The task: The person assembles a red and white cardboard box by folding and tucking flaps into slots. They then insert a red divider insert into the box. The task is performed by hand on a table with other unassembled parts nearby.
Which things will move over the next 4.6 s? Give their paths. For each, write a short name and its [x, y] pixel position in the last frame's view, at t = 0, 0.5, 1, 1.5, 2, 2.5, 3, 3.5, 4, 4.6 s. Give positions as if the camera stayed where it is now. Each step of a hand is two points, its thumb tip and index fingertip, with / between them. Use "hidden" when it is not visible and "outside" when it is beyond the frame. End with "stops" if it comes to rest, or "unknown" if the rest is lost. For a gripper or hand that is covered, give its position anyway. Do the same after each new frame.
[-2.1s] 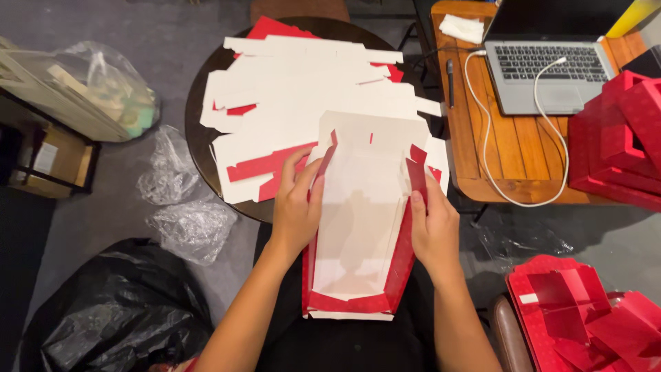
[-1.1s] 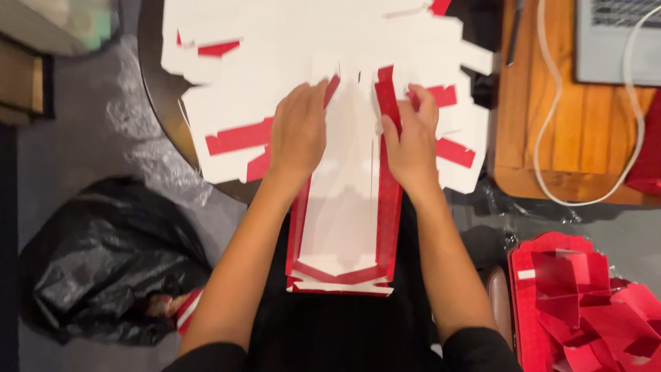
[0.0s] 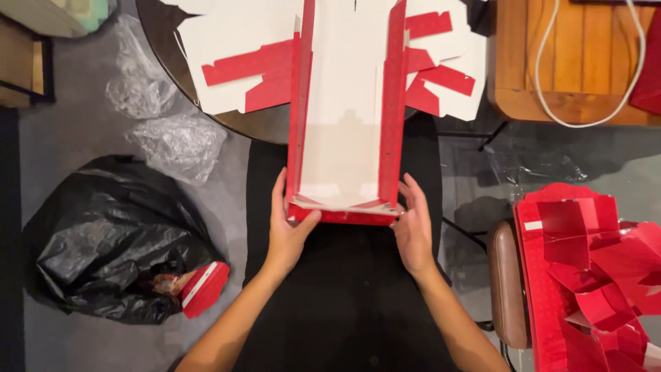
red and white cardboard box: [348, 109] [350, 107] [405, 123] [455, 148] [453, 162] [458, 158] [429, 180] [448, 139] [426, 177] [416, 73]
left hand: [318, 211]/[285, 169] [320, 198]/[288, 161] [309, 214]/[291, 159] [312, 198]/[301, 173] [292, 161]/[280, 144] [330, 192]/[295, 147] [328, 201]/[325, 154] [323, 155]/[311, 122] [330, 183]/[328, 148] [317, 113]/[302, 65]
right hand: [410, 206]/[410, 174] [372, 214]/[401, 170] [425, 195]/[426, 157] [394, 233]/[413, 191] [360, 234]/[362, 217] [383, 224]/[395, 195] [353, 216]/[346, 196] [338, 178]/[340, 172] [339, 201]/[336, 188] [330, 117]/[328, 114]

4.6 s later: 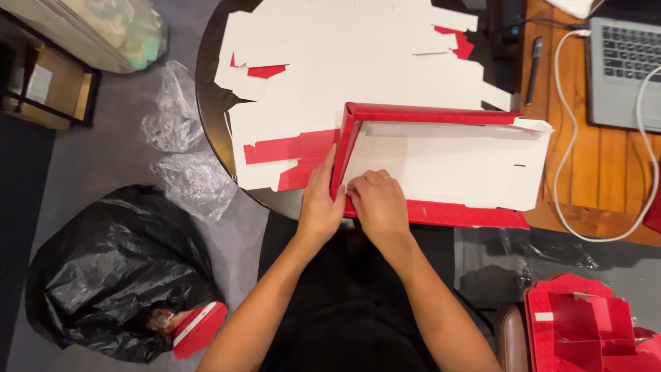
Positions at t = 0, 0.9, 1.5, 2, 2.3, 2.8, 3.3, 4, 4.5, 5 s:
red and white cardboard box: [439, 165] [434, 167] [426, 167] [429, 177] [430, 190] [414, 196] [398, 262] [400, 258] [399, 259] [386, 261]
left hand: [340, 186]/[332, 144] [328, 189]/[320, 147] [332, 162]/[322, 116] [328, 145]/[327, 103] [329, 159]/[325, 120] [332, 152]/[325, 124] [342, 201]/[342, 170] [332, 198]/[328, 177] [331, 193]/[319, 187] [306, 224]/[304, 200]
right hand: [352, 192]/[351, 190] [348, 200]/[348, 189] [342, 195]/[345, 184] [389, 163]/[387, 138] [409, 178]/[409, 160] [463, 181]/[453, 160] [380, 201]/[366, 187] [362, 200]/[363, 201] [359, 203]/[356, 197] [368, 191]/[368, 185]

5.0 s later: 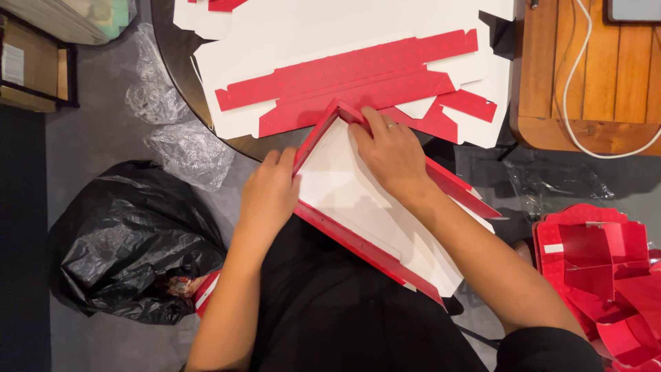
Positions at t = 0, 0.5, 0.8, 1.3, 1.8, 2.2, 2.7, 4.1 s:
red and white cardboard box: [384, 205] [381, 163] [382, 156] [382, 157] [385, 159] [403, 138] [429, 202] [426, 209]
left hand: [299, 176]/[294, 150] [318, 80]/[332, 72] [335, 59]/[347, 50] [334, 64]/[343, 55] [333, 59]/[341, 52] [355, 55]/[361, 34] [344, 186]/[339, 142] [345, 194]/[343, 165]
right hand: [360, 134]/[360, 127] [370, 79]/[366, 60] [376, 63]/[377, 52] [390, 54]/[383, 51] [397, 51]/[386, 47] [380, 35]/[375, 24] [380, 178]/[374, 163] [365, 188]/[360, 178]

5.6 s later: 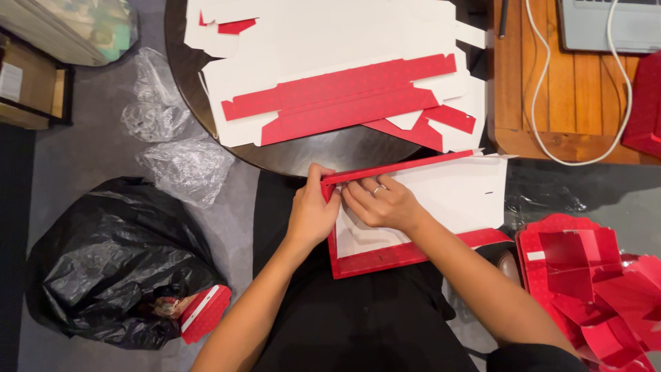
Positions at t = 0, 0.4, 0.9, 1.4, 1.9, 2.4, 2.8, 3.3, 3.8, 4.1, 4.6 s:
red and white cardboard box: [413, 212] [394, 213] [393, 215] [399, 212] [411, 216] [412, 217] [406, 212] [407, 213] [404, 213] [397, 217] [380, 211]
left hand: [337, 188]/[329, 173] [318, 199]/[308, 183] [317, 202]/[308, 185] [321, 202]/[313, 185] [323, 202]/[317, 185] [324, 201]/[317, 182] [322, 202]/[315, 182] [321, 203]/[314, 182] [322, 202]/[315, 179] [321, 204]/[315, 175] [273, 229]/[254, 199]
right hand: [352, 189]/[351, 183] [437, 192]/[440, 172] [414, 187]/[405, 180] [340, 200]/[340, 207] [342, 197]/[346, 208] [347, 193]/[347, 202] [342, 193]/[337, 198] [347, 189]/[339, 189] [333, 224]/[325, 197] [335, 228]/[323, 203] [448, 254]/[483, 230]

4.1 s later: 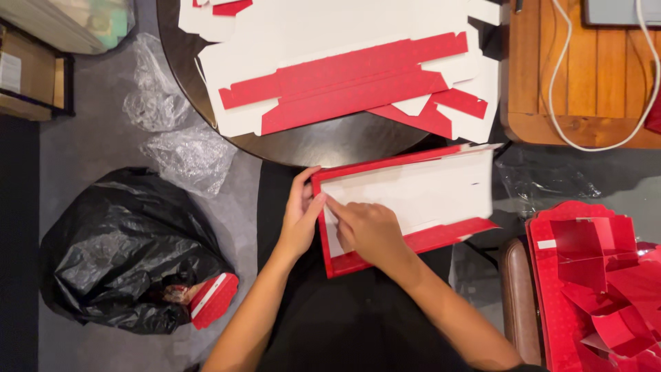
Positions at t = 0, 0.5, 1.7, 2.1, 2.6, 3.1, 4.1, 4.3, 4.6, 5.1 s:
red and white cardboard box: [403, 207] [386, 201] [380, 160] [373, 184] [374, 189] [373, 196] [367, 156] [364, 160] stops
left hand: [325, 193]/[319, 164] [277, 220]/[256, 190] [322, 237]/[288, 176] [313, 152]/[286, 99] [310, 169]/[297, 119] [323, 179]/[331, 167] [341, 96]/[341, 90] [342, 99]/[350, 88] [345, 98]/[355, 78] [345, 96]/[350, 79]
right hand: [340, 218]/[327, 193] [456, 244]/[493, 220] [411, 210]/[437, 176] [418, 199]/[458, 152] [428, 160]/[454, 112] [429, 163]/[412, 156] [390, 90]/[399, 81] [390, 90]/[393, 77] [392, 97]/[385, 65] [387, 99]/[376, 71]

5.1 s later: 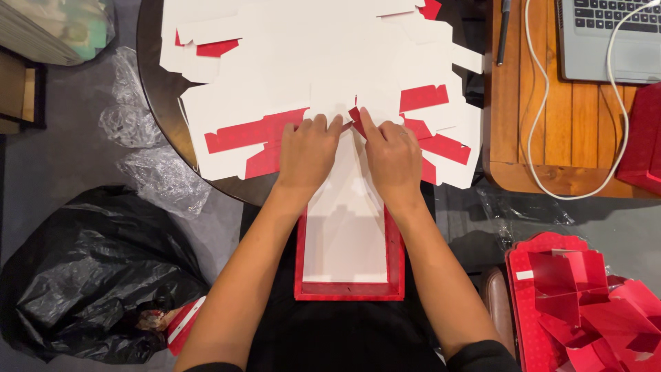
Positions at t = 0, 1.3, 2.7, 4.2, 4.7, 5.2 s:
red and white cardboard box: [350, 200] [348, 201] [370, 224] [387, 238] stops
left hand: [331, 132]/[337, 115] [330, 141]/[332, 115] [317, 213]/[298, 172] [339, 242]/[322, 216] stops
right hand: [373, 136]/[363, 110] [370, 139]/[362, 126] [437, 218]/[468, 180] [461, 237]/[482, 224] [461, 237]/[478, 216] [461, 240]/[478, 218]

